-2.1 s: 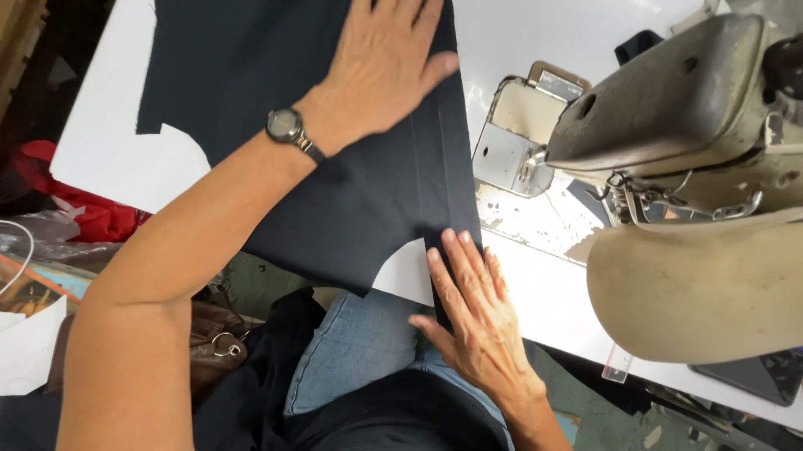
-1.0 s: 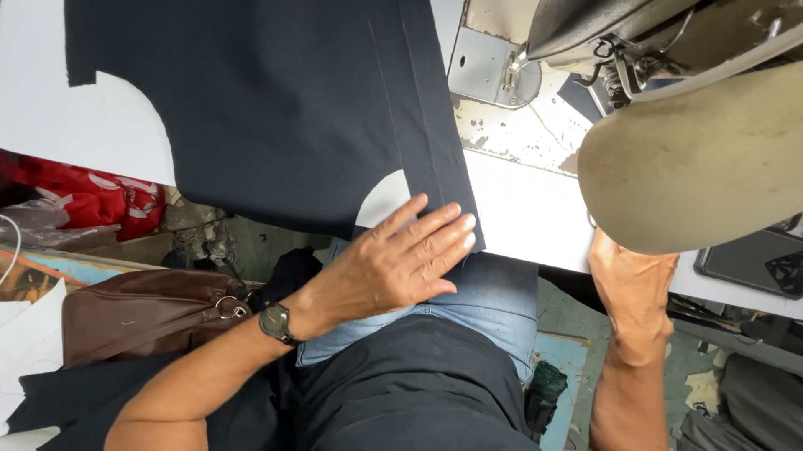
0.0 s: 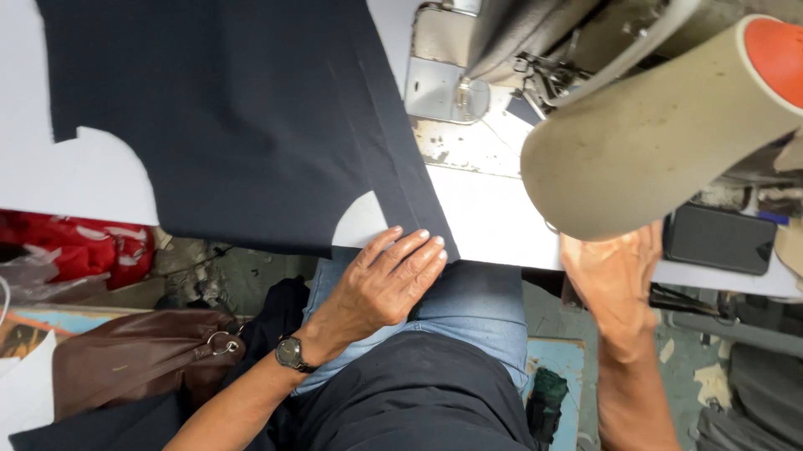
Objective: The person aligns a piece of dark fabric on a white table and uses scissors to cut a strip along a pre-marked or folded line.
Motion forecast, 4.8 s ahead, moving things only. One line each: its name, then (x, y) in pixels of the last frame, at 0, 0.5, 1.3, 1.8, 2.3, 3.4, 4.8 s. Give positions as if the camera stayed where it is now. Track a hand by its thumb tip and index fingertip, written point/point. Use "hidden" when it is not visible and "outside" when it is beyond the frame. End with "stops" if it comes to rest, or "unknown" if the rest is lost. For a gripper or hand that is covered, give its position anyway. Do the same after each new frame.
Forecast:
dark navy fabric panel: (245, 119) (247, 119) (248, 130) (259, 144) (256, 143) stops
large tailor's scissors: hidden hidden (563, 254) (507, 334) (494, 323) (488, 312) (486, 304)
left hand: (435, 261)/(443, 256) (425, 262)/(437, 258) (438, 258)/(442, 257) (438, 258)/(445, 257) (431, 258)/(442, 257) (433, 262)/(444, 261) (438, 289)/(450, 282)
right hand: (571, 218)/(587, 199) (591, 203)/(585, 229) (585, 307)/(574, 294) (540, 400)/(520, 384) (512, 387)/(508, 370) (509, 381)/(501, 364) (499, 372)/(496, 354)

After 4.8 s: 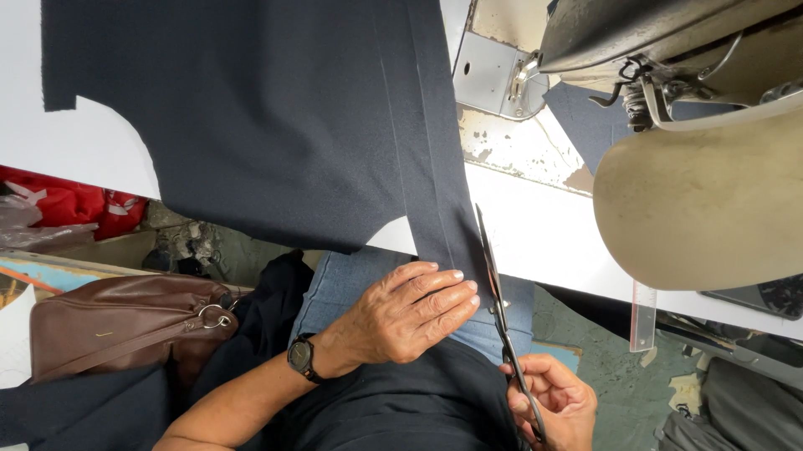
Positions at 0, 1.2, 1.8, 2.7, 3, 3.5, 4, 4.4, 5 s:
dark navy fabric panel: (270, 113) (274, 111) (278, 111) (268, 121) (268, 127) (264, 130) (263, 125) (258, 114) (261, 103)
large tailor's scissors: (501, 317) (499, 320) (498, 321) (512, 349) (503, 338) (500, 335) (499, 336) (495, 318) (493, 313)
left hand: (460, 308)/(475, 302) (464, 316)/(477, 311) (460, 335)/(481, 328) (451, 233)/(454, 161) (455, 241)/(452, 166) (454, 240)/(450, 166) stops
right hand: (507, 393)/(505, 371) (509, 395)/(502, 369) (499, 392)/(502, 367) (555, 418)/(516, 396) (533, 411)/(512, 386) (504, 410)/(505, 385) (511, 417)/(503, 387) (501, 394)/(498, 370) (496, 388)/(495, 366)

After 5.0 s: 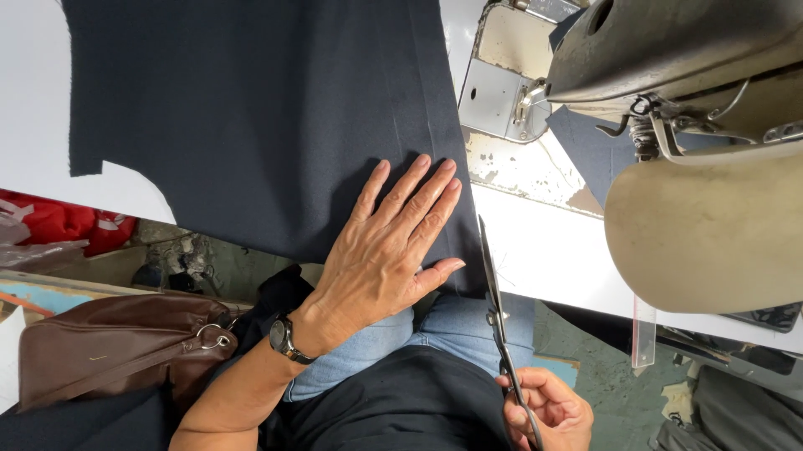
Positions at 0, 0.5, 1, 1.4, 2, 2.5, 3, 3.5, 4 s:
dark navy fabric panel: (276, 125) (273, 125) (270, 113) (268, 117) (264, 113) (314, 78) (268, 124) (271, 141) (269, 142)
large tailor's scissors: (498, 328) (495, 317) (492, 300) (492, 301) (484, 287) (474, 310) (485, 328) (495, 328) (494, 323)
left hand: (463, 260)/(459, 182) (461, 259)/(456, 179) (463, 260)/(456, 178) (463, 260)/(454, 175) (463, 261)/(455, 175) (481, 290)/(472, 225) (445, 237)/(449, 164) (449, 236)/(449, 156) (446, 236)/(446, 155)
right hand: (503, 404)/(501, 382) (495, 392)/(497, 373) (492, 376)/(493, 354) (502, 377)/(493, 355) (487, 358)/(484, 343) (477, 384)/(484, 368) (497, 406)/(496, 383) (505, 402)/(499, 382) (496, 399)/(498, 378)

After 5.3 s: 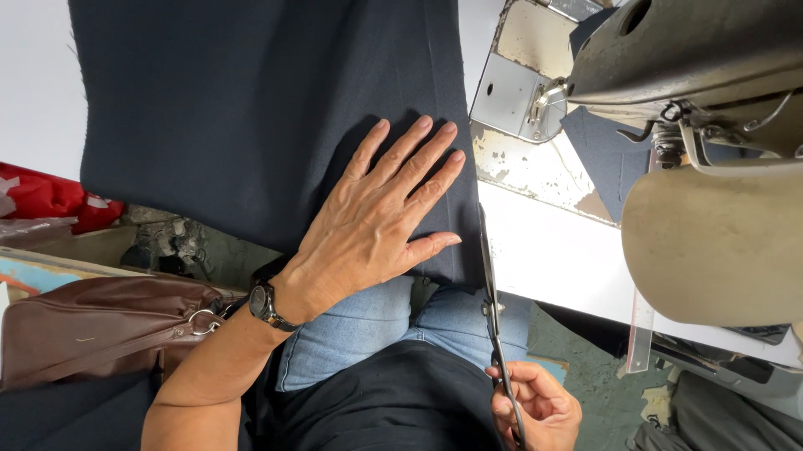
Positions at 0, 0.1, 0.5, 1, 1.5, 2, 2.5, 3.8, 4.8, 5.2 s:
dark navy fabric panel: (282, 125) (283, 121) (282, 115) (281, 108) (281, 102) (280, 94) (280, 87) (282, 132) (271, 136) (271, 130)
large tailor's scissors: (493, 317) (493, 317) (494, 312) (491, 305) (488, 292) (489, 274) (489, 270) (491, 311) (487, 303) (485, 293)
left hand: (458, 237)/(463, 152) (457, 237)/(462, 152) (457, 237)/(462, 150) (455, 238)/(462, 150) (457, 238)/(459, 144) (456, 239)/(459, 141) (457, 239)/(460, 140) (443, 219)/(441, 141) (441, 218)/(435, 132) (440, 218)/(433, 130)
right hand: (492, 393)/(491, 372) (492, 396)/(493, 370) (496, 388)/(493, 365) (491, 382)/(495, 362) (484, 364)/(485, 345) (489, 349)/(485, 329) (495, 341)/(487, 324) (504, 388)/(497, 367) (491, 384)/(492, 359) (491, 370)/(485, 348)

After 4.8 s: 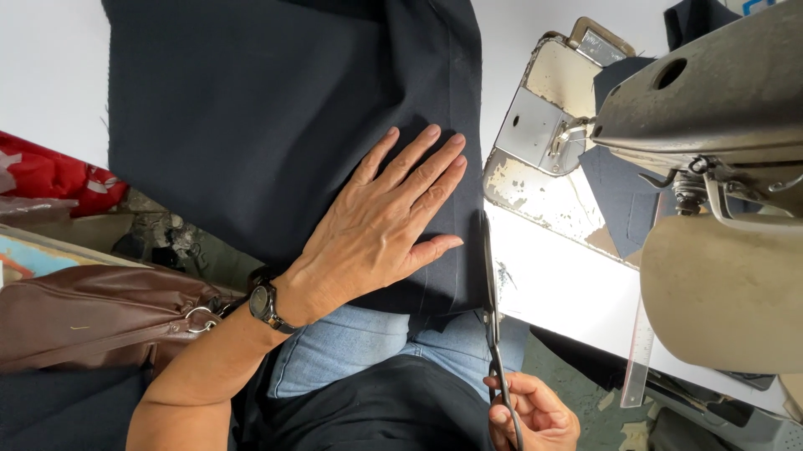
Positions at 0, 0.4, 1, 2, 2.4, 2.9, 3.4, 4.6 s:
large tailor's scissors: (491, 324) (490, 315) (488, 305) (484, 282) (484, 278) (485, 277) (485, 274) (478, 257)
right hand: (489, 406)/(491, 382) (492, 392)/(486, 370) (492, 381)/(485, 359) (489, 356)/(482, 338) (487, 353)/(482, 334) (487, 353)/(479, 332) (493, 349)/(481, 327) (477, 319)/(472, 308)

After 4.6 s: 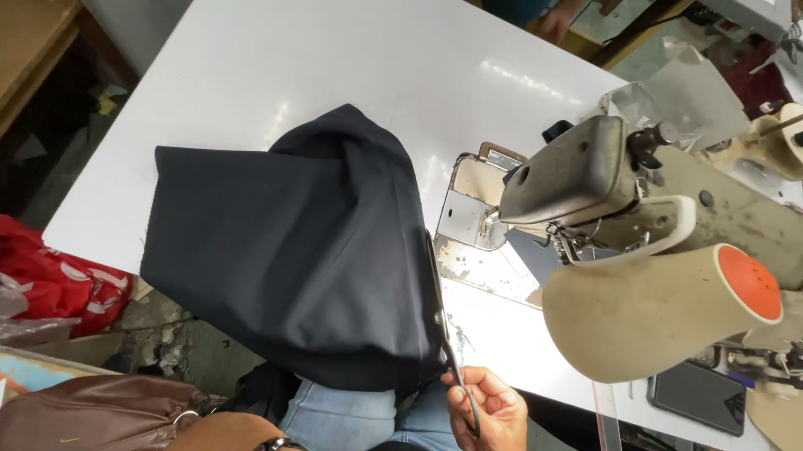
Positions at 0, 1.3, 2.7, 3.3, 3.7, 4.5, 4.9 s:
dark navy fabric panel: (307, 251) (309, 268) (286, 248) (245, 232) (261, 218) (266, 208) (265, 201)
large tailor's scissors: (444, 330) (438, 346) (442, 350) (440, 344) (478, 347) (438, 375) (485, 362)
right hand: (450, 387)/(447, 378) (439, 405)/(441, 396) (457, 418)/(454, 402) (455, 408)/(450, 398) (495, 411)/(485, 404) (458, 443)/(452, 435) (519, 428)/(500, 422)

